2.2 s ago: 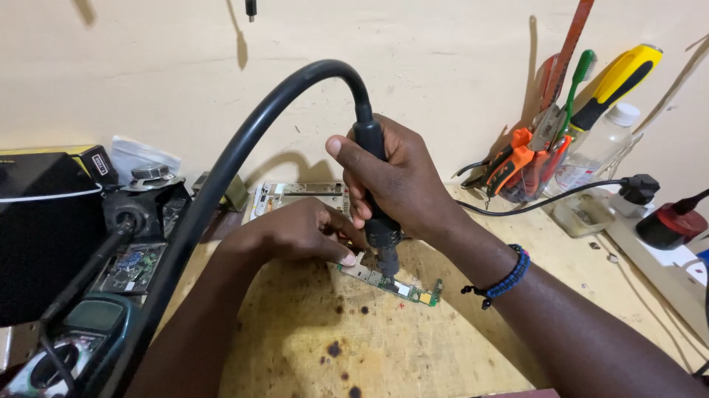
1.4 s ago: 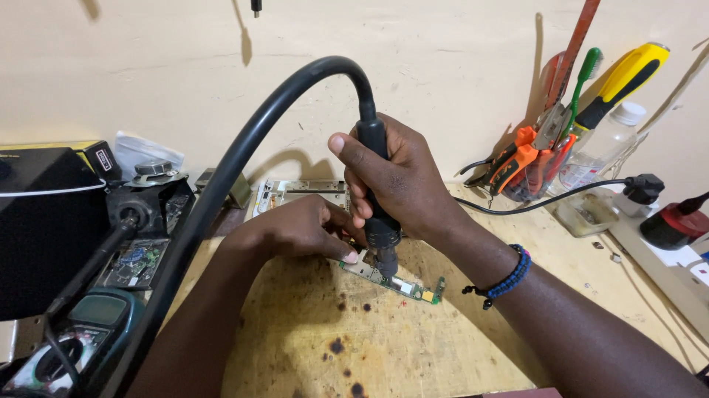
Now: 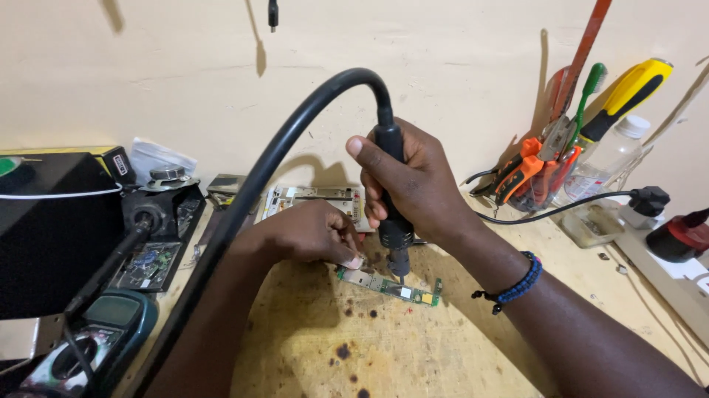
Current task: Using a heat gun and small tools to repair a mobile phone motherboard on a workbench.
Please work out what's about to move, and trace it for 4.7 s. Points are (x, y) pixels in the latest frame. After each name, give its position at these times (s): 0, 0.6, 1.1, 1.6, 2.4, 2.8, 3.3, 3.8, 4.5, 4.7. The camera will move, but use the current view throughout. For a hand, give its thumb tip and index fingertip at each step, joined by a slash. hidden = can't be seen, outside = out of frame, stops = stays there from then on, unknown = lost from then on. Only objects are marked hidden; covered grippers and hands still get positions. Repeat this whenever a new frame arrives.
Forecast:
black hot air gun: (393, 196) (396, 194) (408, 191) (396, 195) (393, 177) (396, 185) (393, 178) (397, 184) (390, 185) (394, 190)
narrow green phone motherboard: (390, 287) (380, 278) (378, 276) (379, 276) (370, 262) stops
small silver shield cover: (401, 292) (392, 280) (390, 277) (393, 277) (384, 261) stops
left hand: (359, 260)/(360, 254) (345, 255)/(342, 253) (322, 281)/(346, 243) (325, 278)/(342, 245) (324, 271)/(326, 251) (321, 275)/(322, 254) (323, 276)/(324, 251) (324, 270)/(320, 249) (323, 266)/(322, 246) (326, 269)/(326, 247)
right hand: (354, 141)/(361, 160) (361, 133)/(368, 156) (386, 121)/(391, 146) (371, 126)/(373, 152) (353, 117)/(371, 136) (364, 121)/(377, 143) (363, 109)/(374, 132) (364, 118)/(375, 141) (360, 110)/(372, 135) (359, 117)/(373, 142)

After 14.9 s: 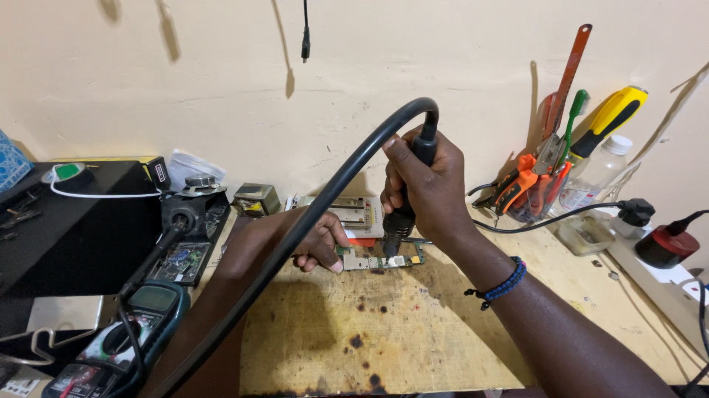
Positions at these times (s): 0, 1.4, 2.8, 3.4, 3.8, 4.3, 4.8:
black hot air gun: (408, 197) (407, 197) (400, 132) (123, 253) (108, 271) (80, 290) (80, 268)
narrow green phone motherboard: (380, 262) (380, 261) (410, 260) (427, 259) (400, 257) (384, 261) (362, 268)
small silver shield cover: (393, 261) (393, 261) (424, 259) (440, 260) (411, 256) (395, 261) (376, 268)
left hand: (342, 265)/(341, 248) (343, 266)/(342, 249) (366, 262)/(373, 244) (335, 255)/(333, 245) (322, 257)/(325, 246) (341, 263)/(351, 250) (323, 275)/(327, 251)
right hand: (387, 139)/(393, 154) (386, 139)/(391, 155) (345, 129)/(363, 127) (59, 332)/(59, 349) (21, 346)/(21, 364) outside/(4, 344) (349, 181)/(352, 178)

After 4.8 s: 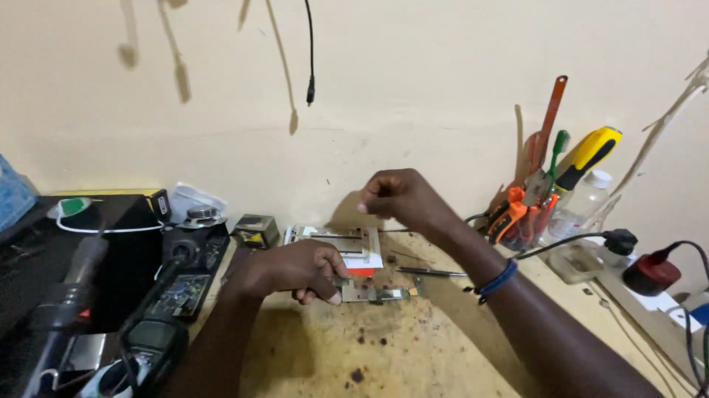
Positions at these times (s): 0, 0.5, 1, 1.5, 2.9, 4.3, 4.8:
narrow green phone motherboard: (377, 294) (407, 287) (411, 286) (410, 289) (399, 249) (387, 261) (388, 265)
small silver shield cover: (390, 294) (418, 286) (421, 286) (419, 289) (412, 234) (400, 250) (401, 255)
thin metal needle tool: (410, 256) (419, 231) (426, 211) (431, 195) hidden (421, 224) (420, 229)
left hand: (338, 302)/(341, 278) (370, 282)/(373, 264) (391, 281)/(398, 273) (393, 294)/(397, 287) (401, 234)/(413, 240) (388, 249)/(391, 251) (390, 252)/(394, 256)
right hand: (361, 210)/(363, 207) (438, 245)/(440, 247) (434, 230)/(439, 227) (431, 216)/(425, 214) (424, 204)/(417, 203) (411, 215)/(405, 208) (408, 221)/(404, 217)

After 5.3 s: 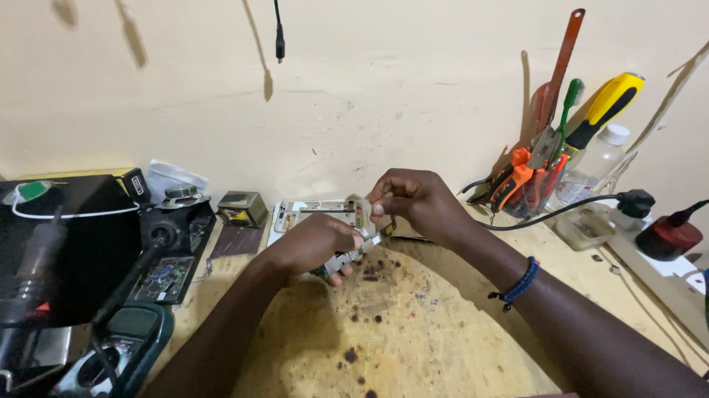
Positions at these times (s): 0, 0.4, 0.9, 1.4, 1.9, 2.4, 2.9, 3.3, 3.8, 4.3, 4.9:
narrow green phone motherboard: (356, 251) (366, 253) (357, 252) (355, 252) (354, 251) (365, 255) (362, 254) (359, 253) (359, 250) (356, 236) (364, 249)
small silver shield cover: (371, 242) (377, 250) (371, 245) (371, 244) (370, 243) (377, 251) (376, 249) (402, 327) hidden hidden hidden
thin metal needle tool: (373, 219) (382, 223) (375, 220) (376, 217) (375, 218) (381, 224) (383, 214) (383, 223) (380, 201) hidden hidden
left hand: (357, 242)/(360, 241) (359, 248)/(359, 243) (355, 244)/(357, 244) (355, 243)/(359, 245) (355, 243)/(360, 248) (358, 248)/(362, 252) (360, 248)/(362, 250) (357, 245)/(360, 246) (357, 240)/(362, 243) (356, 227)/(366, 234) (360, 243)/(377, 248)
right hand: (371, 206)/(368, 201) (370, 216)/(371, 212) (365, 209)/(364, 204) (369, 204)/(366, 199) (369, 205)/(366, 201) (370, 213)/(372, 212) (370, 214)/(373, 212) (373, 215)/(375, 213) (381, 195)/(379, 197) (400, 169)/(396, 170) (399, 171)/(395, 167)

